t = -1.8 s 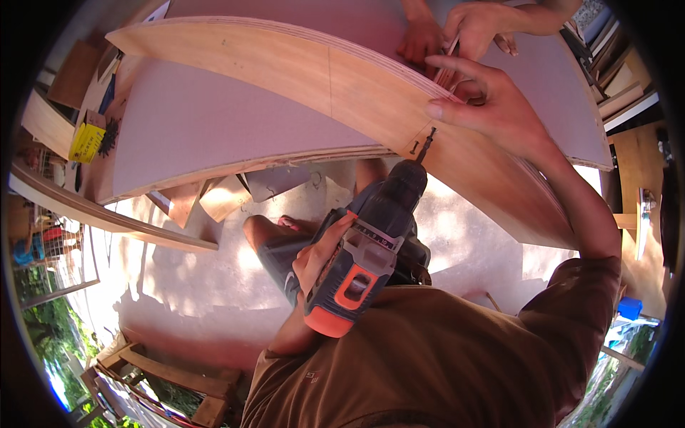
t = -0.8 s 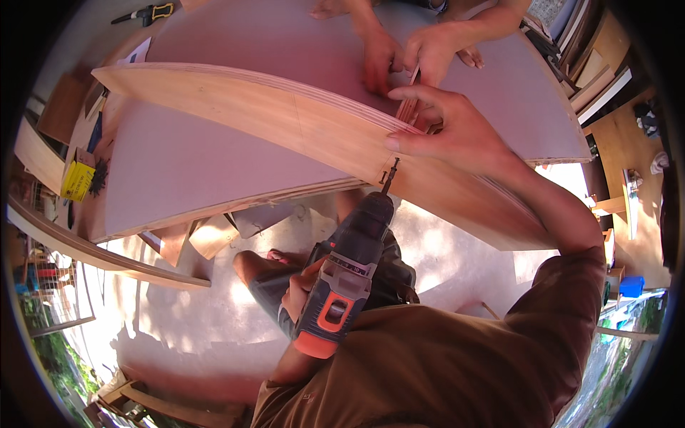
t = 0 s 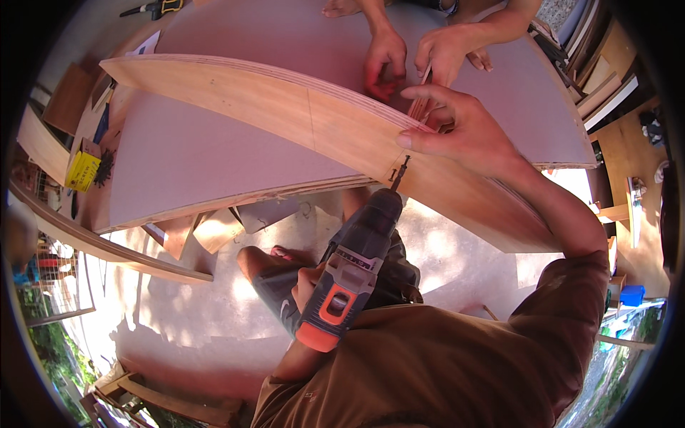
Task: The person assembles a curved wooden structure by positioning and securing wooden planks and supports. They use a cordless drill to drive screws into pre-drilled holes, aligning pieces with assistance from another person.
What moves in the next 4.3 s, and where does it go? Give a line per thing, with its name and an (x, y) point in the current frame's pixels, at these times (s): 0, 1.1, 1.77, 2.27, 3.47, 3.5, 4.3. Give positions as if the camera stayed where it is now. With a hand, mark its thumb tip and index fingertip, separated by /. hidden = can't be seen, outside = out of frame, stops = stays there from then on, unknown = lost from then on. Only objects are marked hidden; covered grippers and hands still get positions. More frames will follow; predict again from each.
gray and orange cordless drill: (351, 274) (347, 281) (327, 287) (335, 284) (347, 277) (347, 276) (348, 283)
small plywood support piece: (421, 98) (420, 99) (415, 98) (428, 95) (434, 94) (434, 93) (415, 114)
black screw: (406, 162) (402, 169) (385, 180) (392, 179) (404, 170) (405, 169) (401, 176)
left hand: (349, 280)/(327, 267) (349, 287)/(328, 273) (335, 288)/(321, 278) (335, 288)/(326, 280) (361, 288)/(345, 274) (362, 289)/(347, 274) (353, 293)/(344, 276)
right hand: (403, 139)/(406, 95) (428, 113)/(428, 115) (411, 113)/(402, 114) (429, 103)/(422, 104) (440, 121)/(434, 102) (442, 122)/(437, 102) (435, 177)/(436, 141)

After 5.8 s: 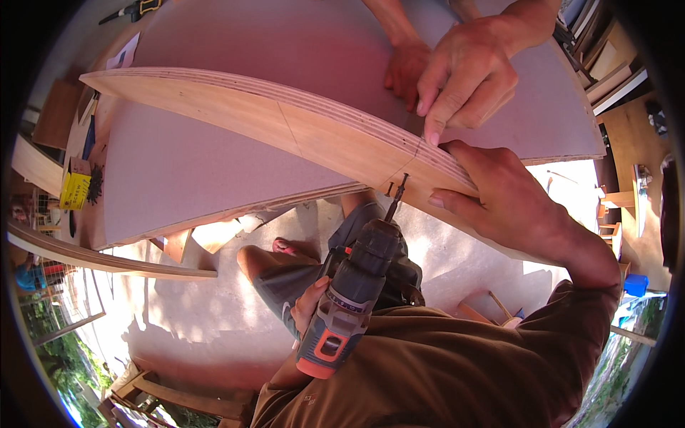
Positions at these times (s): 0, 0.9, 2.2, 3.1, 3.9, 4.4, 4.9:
small plywood support piece: (416, 116) (416, 116) (416, 116) (436, 95) (437, 88) stops
left hand: (324, 303)/(329, 288) (311, 292)/(343, 288) (298, 278)/(346, 286) (340, 308)/(326, 281) (323, 309)/(331, 285) stops
right hand: (437, 197)/(448, 167) (437, 198)/(442, 152) (437, 200)/(454, 148) (433, 201)/(441, 159) (436, 203)/(444, 171) (436, 203)/(443, 169) (437, 200)/(438, 165)

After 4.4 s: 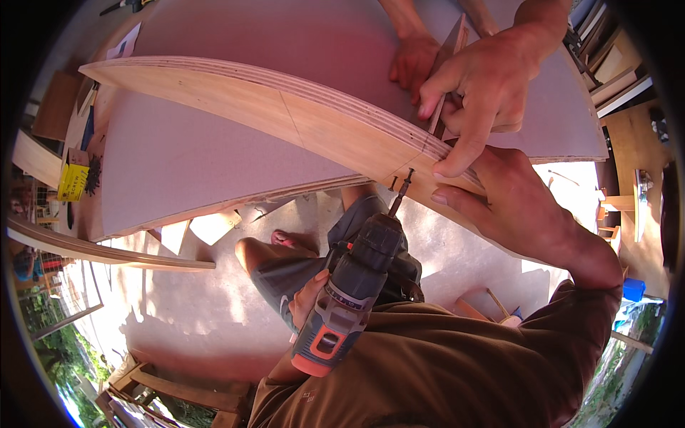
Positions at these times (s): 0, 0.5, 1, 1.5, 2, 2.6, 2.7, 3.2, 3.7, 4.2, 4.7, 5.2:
small plywood support piece: (445, 79) (446, 80) (445, 80) (445, 79) (443, 78) (443, 78) (444, 78) (443, 77) (443, 80) (438, 78) (434, 87) (436, 94)
left hand: (325, 303)/(331, 282) (325, 305)/(328, 279) (327, 293)/(332, 274) (327, 290)/(334, 274) (325, 290)/(340, 278) (318, 276)/(335, 272) (324, 281)/(336, 275) (338, 292)/(338, 273) (327, 294)/(334, 270) (331, 284)/(351, 278) (334, 281)/(344, 274) (318, 281)/(342, 279)
right hand: (441, 198)/(450, 164) (443, 195)/(445, 159) (442, 202)/(449, 166) (440, 205)/(445, 165) (441, 204)/(447, 167) (441, 205)/(445, 166) (441, 206)/(445, 167) (441, 205)/(446, 165) (442, 206)/(448, 165) (443, 210)/(447, 166) (442, 205)/(446, 167) (447, 212)/(448, 179)

